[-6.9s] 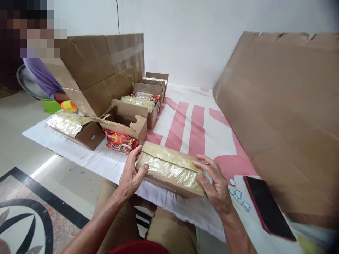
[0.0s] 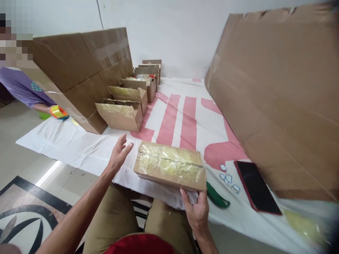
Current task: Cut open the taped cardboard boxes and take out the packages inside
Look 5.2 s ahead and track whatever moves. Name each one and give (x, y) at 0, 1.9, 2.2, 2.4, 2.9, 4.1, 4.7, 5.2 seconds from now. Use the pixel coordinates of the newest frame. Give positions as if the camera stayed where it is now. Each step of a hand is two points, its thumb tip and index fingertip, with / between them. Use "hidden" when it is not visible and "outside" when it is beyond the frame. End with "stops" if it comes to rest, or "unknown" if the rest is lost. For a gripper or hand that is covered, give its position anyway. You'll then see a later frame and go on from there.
taped cardboard tissue-pack box: (171, 166) hidden hidden hidden (139, 164) (142, 163) (154, 164) (163, 165)
right hand: (184, 189)/(193, 181) (238, 188)/(231, 185) (232, 178)/(226, 176) (231, 174)/(226, 174) (231, 180)/(224, 177) outside (163, 182)/(177, 162) (180, 179)/(190, 166)

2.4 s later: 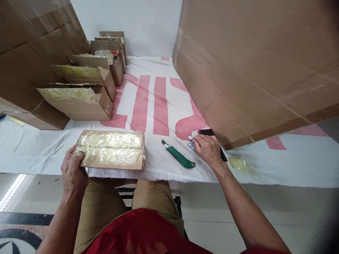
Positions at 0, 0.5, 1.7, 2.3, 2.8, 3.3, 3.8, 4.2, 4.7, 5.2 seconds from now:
taped cardboard tissue-pack box: hidden (113, 149) (115, 148) (127, 146) (137, 145) (146, 142) (127, 151) stops
small white and blue sticker: hidden hidden hidden hidden (96, 158) (75, 165) (137, 206) (204, 171) (199, 155) (193, 154)
right hand: (195, 140)/(192, 140) (194, 143)/(190, 143) (194, 205)/(200, 215) (138, 160)/(151, 139) (154, 153)/(162, 141) (157, 155)/(166, 140) (139, 207)/(138, 198) (191, 162)/(187, 163) (203, 159)/(196, 157) (192, 158)/(190, 152)

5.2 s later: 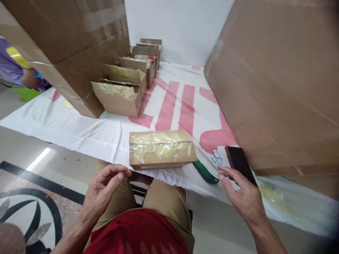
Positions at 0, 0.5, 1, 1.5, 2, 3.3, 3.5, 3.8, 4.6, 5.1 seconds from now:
taped cardboard tissue-pack box: (162, 149) (157, 148) (145, 149) (151, 149) (147, 150) (155, 151) (154, 151) (153, 152) (156, 152) (151, 156)
green utility knife: (206, 173) (206, 173) (194, 161) (198, 155) (139, 140) (230, 153) (199, 163) (201, 175) stops
left hand: (123, 173)/(126, 171) (134, 158)/(129, 142) (122, 140)/(120, 127) (130, 147)/(132, 132) (132, 149)/(133, 130) (131, 147)/(129, 129) (128, 147)/(124, 135) (128, 152)/(124, 142) (117, 163)/(119, 170) (120, 163)/(119, 169)
right hand: (219, 174)/(216, 166) (175, 164)/(180, 152) (195, 164)/(195, 158) (199, 155)/(195, 150) (143, 141)/(145, 138) (225, 149)/(219, 146) (197, 163)/(195, 158) (200, 158)/(198, 152) (162, 144)/(155, 136) (159, 143)/(157, 150)

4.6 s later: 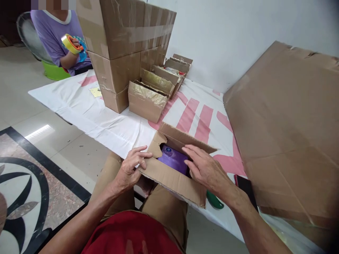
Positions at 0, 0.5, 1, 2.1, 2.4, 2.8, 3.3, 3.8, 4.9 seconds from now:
taped cardboard tissue-pack box: (177, 164) (175, 167) (176, 168) (181, 160) (181, 160) (181, 160) (181, 160) (181, 160) (132, 122)
purple tissue pack: (174, 159) (168, 156) (185, 151) (256, 102) (224, 48) (137, 112) (141, 114) (147, 104) (147, 104)
left hand: (142, 163)/(144, 171) (143, 164)/(144, 171) (142, 166)/(148, 166) (224, 101)/(200, 58) (188, 62)/outside (129, 117)/(126, 103) (134, 116)/(136, 107) (128, 141)/(124, 126) (117, 125)/(111, 120)
right hand: (187, 158)/(180, 148) (179, 155)/(174, 161) (206, 145)/(204, 152) (268, 112)/(297, 64) (235, 86)/(268, 12) (148, 117)/(149, 105) (150, 119)/(148, 111) (217, 131)/(213, 127) (148, 144)/(150, 132)

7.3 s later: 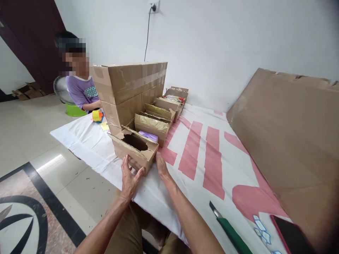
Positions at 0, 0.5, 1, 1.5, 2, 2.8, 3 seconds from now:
left hand: (144, 167)/(128, 155) (136, 174)/(125, 162) (144, 169)/(131, 157) (144, 170)/(132, 158) (139, 171)/(132, 161) (149, 175)/(146, 166) (155, 183)/(154, 174)
right hand: (157, 151)/(150, 150) (173, 146)/(171, 143) (168, 132)/(165, 133) (165, 171)/(164, 165) (155, 183)/(153, 177) (145, 235)/(123, 220) (151, 242)/(124, 225)

